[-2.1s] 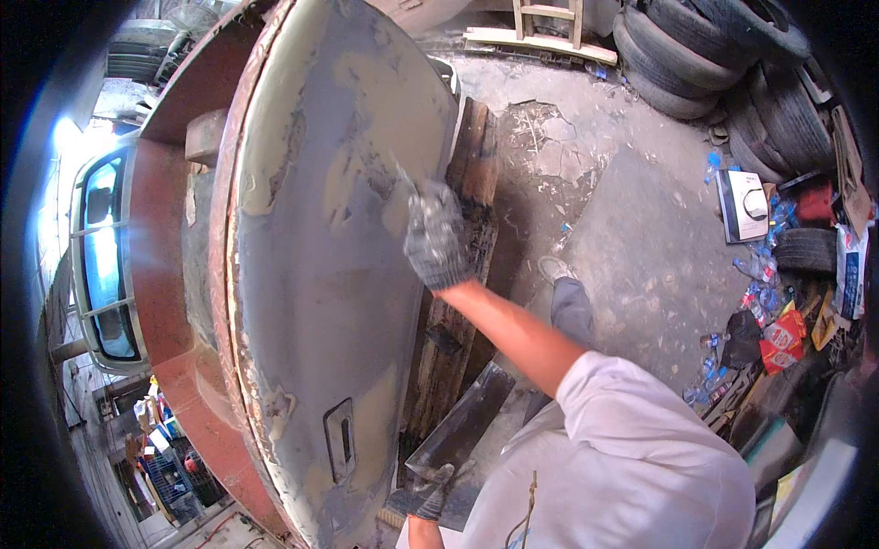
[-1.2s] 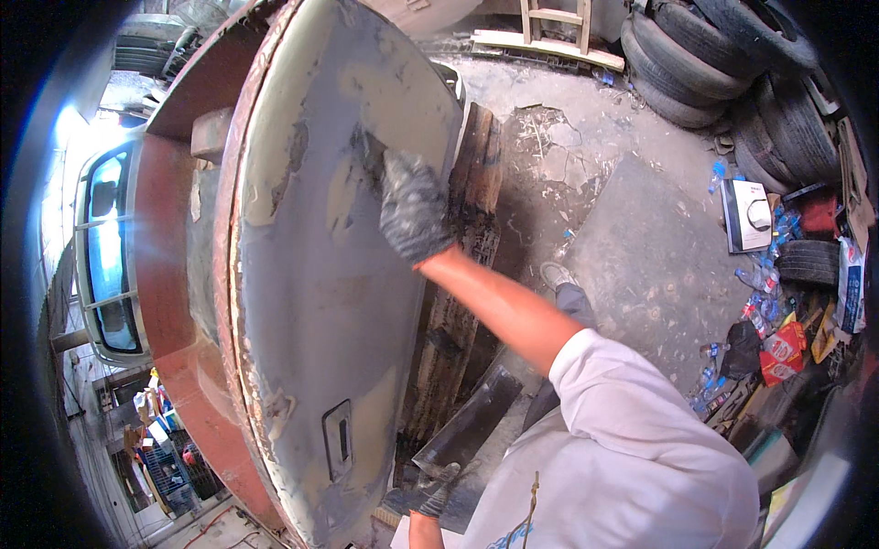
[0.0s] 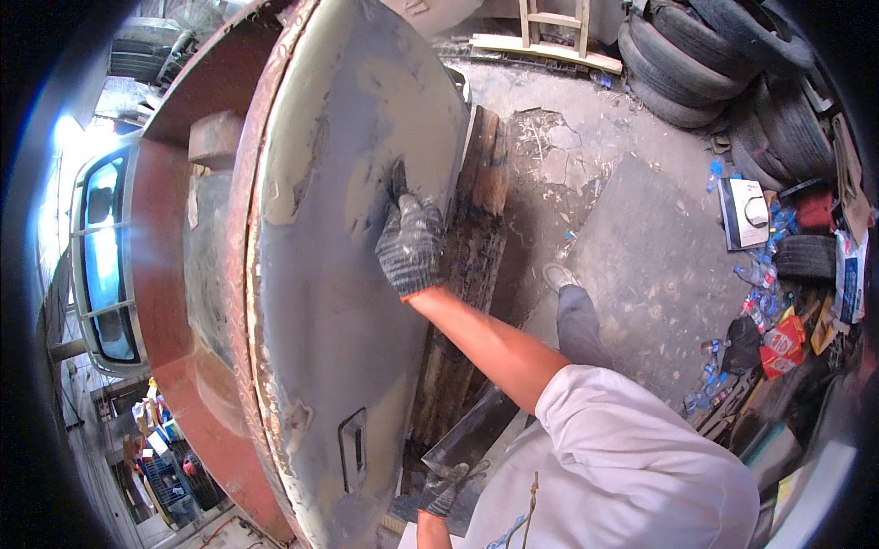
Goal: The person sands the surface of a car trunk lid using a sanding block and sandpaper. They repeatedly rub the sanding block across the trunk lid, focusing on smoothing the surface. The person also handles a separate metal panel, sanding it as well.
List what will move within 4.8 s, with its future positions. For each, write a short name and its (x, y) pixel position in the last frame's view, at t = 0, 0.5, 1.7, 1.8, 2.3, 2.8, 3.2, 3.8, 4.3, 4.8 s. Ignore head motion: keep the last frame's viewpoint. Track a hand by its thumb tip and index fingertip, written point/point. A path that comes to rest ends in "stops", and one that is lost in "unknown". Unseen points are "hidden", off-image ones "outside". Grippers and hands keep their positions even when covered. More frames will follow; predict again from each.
small metal putty scraper: (398, 183) (379, 216) (418, 279) (478, 294) (520, 411) (542, 478) outside outside (598, 494) (600, 465)
long flexible metal sheet: (471, 431) (469, 425) (473, 446) (472, 448) (531, 505) (572, 528) outside outside outside outside
left hand: (471, 467)/(460, 442) (462, 460)/(456, 441) (470, 487)/(470, 470) (470, 499)/(470, 478) (541, 548)/(521, 527) outside/(577, 548) outside outside stops
right hand: (394, 216)/(400, 204) (394, 260)/(388, 222) (436, 292)/(434, 277) (482, 299)/(484, 286) (537, 406)/(524, 392) (556, 483)/(548, 471) outside outside (585, 508)/(580, 496) (594, 480)/(589, 463)

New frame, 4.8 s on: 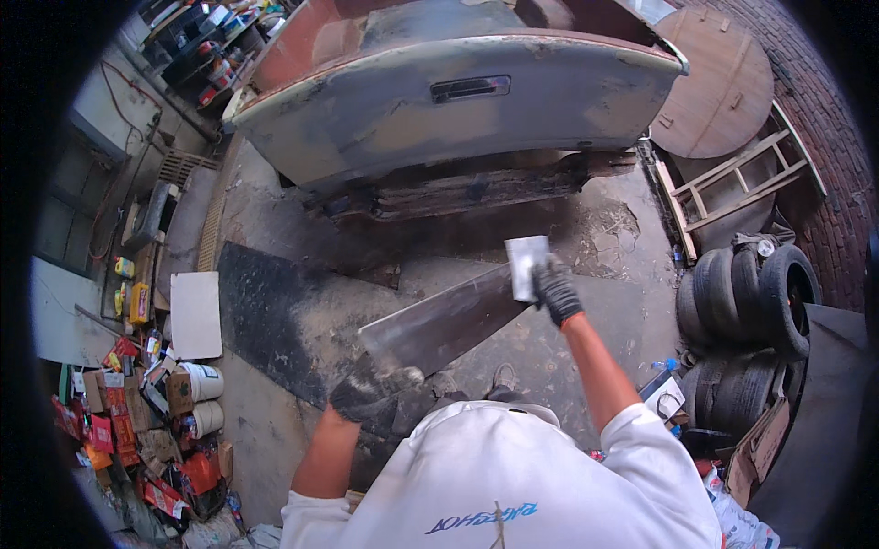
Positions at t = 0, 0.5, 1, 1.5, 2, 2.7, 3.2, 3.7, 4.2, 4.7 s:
small metal putty scraper: (526, 266) (438, 299) (470, 293) (438, 345) (500, 247) (584, 246) (459, 282) (500, 263) (490, 275) (426, 350)
long flexible metal sheet: (445, 321) (454, 329) (429, 347) (448, 297) (479, 292) (477, 321) (486, 294) (469, 337) (448, 333) (461, 307)
left hand: (402, 374)/(408, 346) (404, 383)/(402, 355) (396, 392)/(406, 367) (376, 357)/(400, 331) (416, 388)/(437, 360) (390, 352)/(391, 338) (411, 368)/(416, 352) (425, 381)/(433, 371) (400, 377)/(410, 356) (385, 375)/(411, 345)
right hand: (511, 270)/(516, 264) (469, 303)/(469, 287) (499, 300)/(496, 292) (472, 338)/(470, 305) (510, 249)/(503, 245) (587, 259)/(581, 259) (496, 288)/(502, 279) (489, 302)/(488, 283) (510, 292)/(509, 280) (463, 346)/(460, 320)

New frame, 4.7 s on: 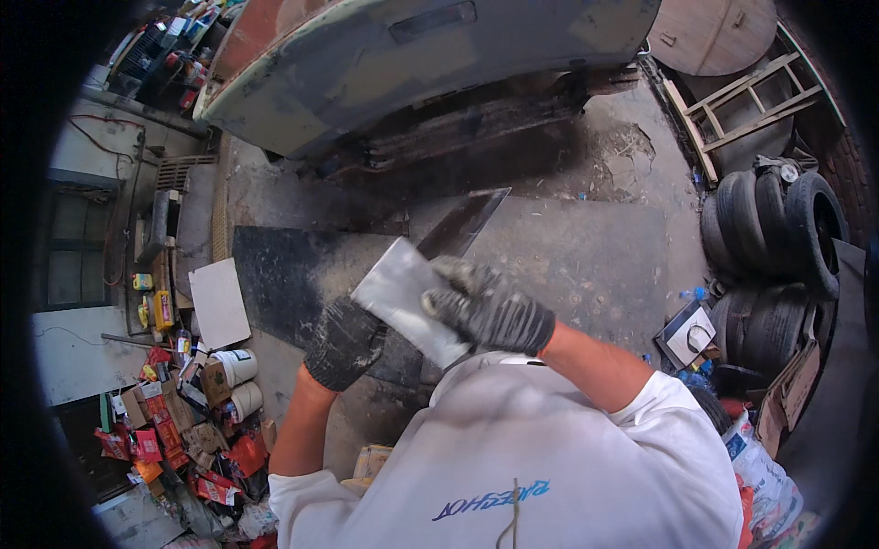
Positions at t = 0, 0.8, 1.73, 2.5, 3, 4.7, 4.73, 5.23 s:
small metal putty scraper: (408, 298) (445, 228) (402, 298) (393, 324) (467, 157) (582, 191) (576, 191) (429, 216)
long flexible metal sheet: (442, 247) (414, 255) (399, 215) (387, 219) (380, 232) (438, 248) (438, 248) (448, 241)
left hand: (372, 329)/(393, 295) (338, 288)/(374, 260) (327, 272)/(353, 236) (304, 281)/(337, 242) (283, 304)/(317, 260) (336, 303)/(336, 281) (337, 305)/(336, 281) (397, 299)/(397, 286)
right hand: (446, 289)/(442, 261) (453, 253)/(454, 234) (424, 312)/(423, 286) (428, 300)/(419, 267) (473, 189)/(475, 169) (581, 192)/(584, 193) (575, 196)/(580, 197) (449, 233)/(450, 207)

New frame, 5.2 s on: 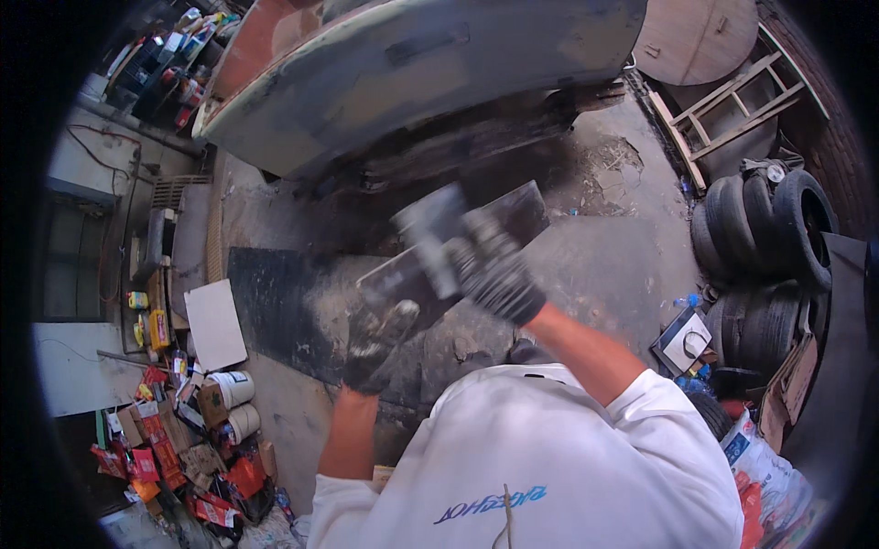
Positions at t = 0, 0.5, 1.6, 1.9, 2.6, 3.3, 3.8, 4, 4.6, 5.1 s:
small metal putty scraper: (433, 233) (428, 228) (386, 264) (470, 216) (428, 284) (483, 207) (398, 326) (411, 272) (468, 198) (514, 203)
long flexible metal sheet: (450, 258) (469, 287) (402, 298) (413, 288) (406, 302) (408, 272) (405, 239) (396, 238) (478, 252) (520, 253)
left hand: (402, 316)/(401, 303) (426, 327)/(427, 320) (403, 301)/(405, 290) (395, 318)/(396, 300) (384, 334)/(384, 309) (336, 320)/(354, 293) (336, 303)/(352, 274) (344, 311)/(347, 284) (443, 301)/(438, 275) (461, 249)/(463, 234)
right hand: (453, 250)/(453, 224) (442, 245)/(444, 219) (412, 268)/(419, 240) (478, 218)/(482, 218) (436, 281)/(430, 264) (487, 218)/(489, 208) (430, 298)/(417, 287) (437, 257)/(424, 236) (482, 201)/(484, 184) (512, 217)/(528, 191)

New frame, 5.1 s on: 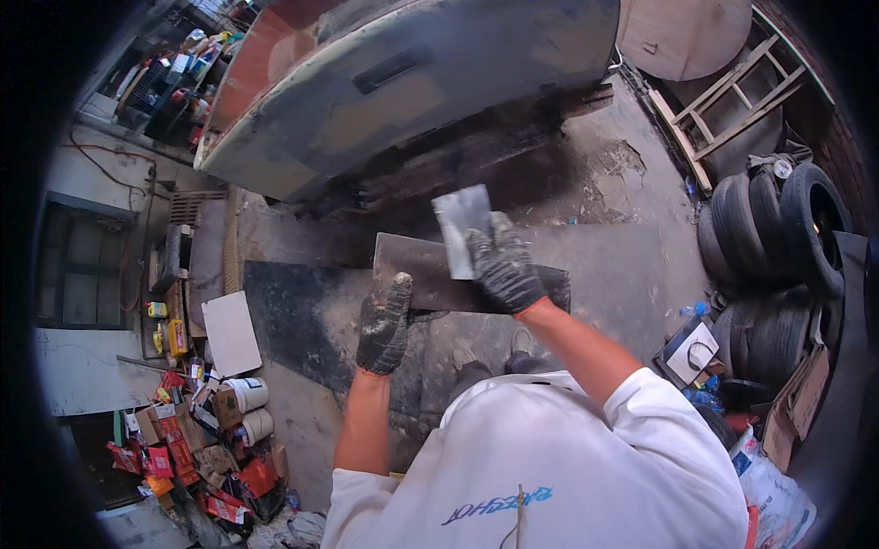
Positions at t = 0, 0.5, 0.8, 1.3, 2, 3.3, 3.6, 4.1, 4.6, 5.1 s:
small metal putty scraper: (463, 229) (437, 214) (531, 233) (462, 228) (450, 245) (404, 243) (447, 238) (445, 257) (435, 248) (402, 289)
long flexible metal sheet: (464, 280) (471, 293) (413, 260) (436, 259) (422, 246) (420, 297) (429, 292) (430, 302) (410, 278) (393, 251)
left hand: (403, 279)/(411, 263) (406, 300)/(403, 276) (337, 293)/(343, 272) (377, 286)/(376, 266) (356, 277)/(355, 255) (416, 319)/(418, 303) (414, 327)/(419, 296) (386, 370)/(414, 337) (330, 343)/(360, 322) (317, 317)/(350, 291)
right hand: (460, 243)/(478, 215) (463, 236)/(463, 216) (526, 247)/(532, 231) (462, 244)/(478, 220) (461, 263)/(473, 239) (436, 262)/(424, 239) (460, 236)/(460, 224) (466, 254)/(448, 238) (444, 255)/(452, 220) (417, 309)/(419, 303)

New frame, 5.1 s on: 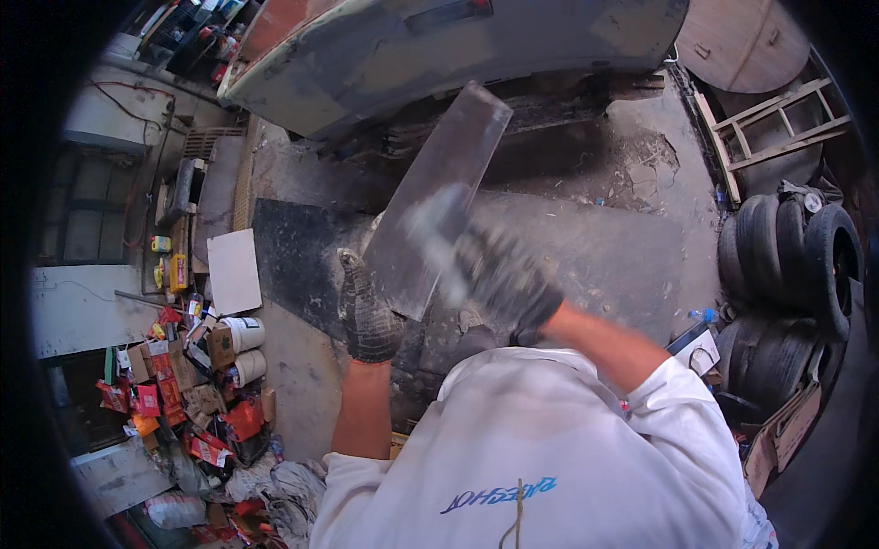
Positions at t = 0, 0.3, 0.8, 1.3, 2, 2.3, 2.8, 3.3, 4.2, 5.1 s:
small metal putty scraper: (439, 237) (435, 232) (407, 252) (405, 258) (429, 250) (559, 192) (425, 201) (423, 206) (528, 212) (624, 248)
long flexible metal sheet: (434, 196) (427, 185) (434, 177) (423, 202) (406, 258) (451, 233) (462, 263) (451, 267) (462, 246) (570, 137)
left hand: (341, 257)/(379, 233) (346, 252)/(385, 224) (349, 255)/(381, 227) (337, 281)/(365, 251) (344, 250)/(364, 237) (358, 252)/(373, 243) (397, 272)/(406, 256) (389, 270)/(398, 262) (395, 292)/(417, 269) (526, 159)/(527, 157)
right hand: (454, 261)/(456, 255) (447, 253)/(449, 230) (433, 251)/(426, 223) (426, 247)/(424, 208) (438, 247)/(437, 236) (558, 207)/(567, 198) (434, 224)/(444, 200) (430, 231)/(437, 213) (522, 212)/(521, 221) (634, 254)/(634, 250)

